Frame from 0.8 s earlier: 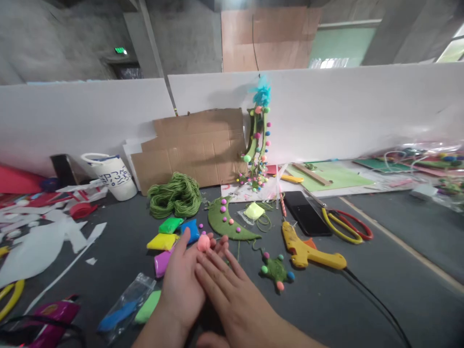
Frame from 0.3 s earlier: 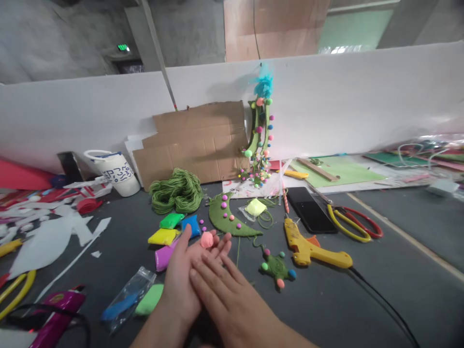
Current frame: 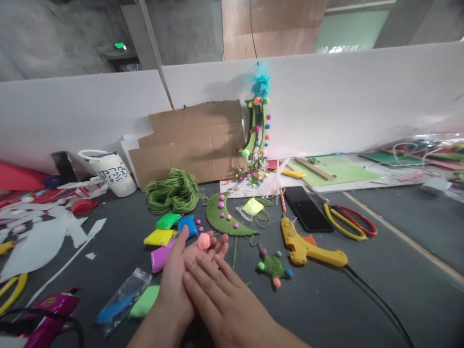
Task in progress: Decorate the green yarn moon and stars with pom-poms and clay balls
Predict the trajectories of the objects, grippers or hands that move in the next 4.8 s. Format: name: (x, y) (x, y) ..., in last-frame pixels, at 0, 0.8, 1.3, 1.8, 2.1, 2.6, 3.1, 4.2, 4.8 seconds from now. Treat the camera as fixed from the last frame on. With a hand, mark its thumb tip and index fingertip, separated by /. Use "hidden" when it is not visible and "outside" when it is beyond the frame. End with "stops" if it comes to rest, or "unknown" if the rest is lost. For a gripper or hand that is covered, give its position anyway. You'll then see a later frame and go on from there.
large pink clay lump: (204, 241) (205, 243) (208, 249) (191, 239) (173, 232) (161, 231) (158, 232) (202, 235) (226, 259)
small pink clay ball: hidden (202, 266) (202, 272) (221, 268) (240, 274) (209, 236) hidden hidden (206, 232)
left hand: (191, 228)/(207, 233) (198, 230)/(217, 231) (204, 232)/(215, 240) (184, 226)/(195, 228) (167, 221)/(178, 223) (155, 220)/(164, 222) (155, 222)/(162, 222) (202, 235)/(207, 226) (233, 254)/(228, 256)
right hand: (195, 333)/(188, 278) (205, 311)/(200, 263) (205, 289)/(202, 275) (220, 274)/(219, 262) (234, 251)/(239, 260) (213, 241)/(210, 241) (204, 233)/(206, 235) (214, 239)/(207, 230) (227, 263)/(227, 264)

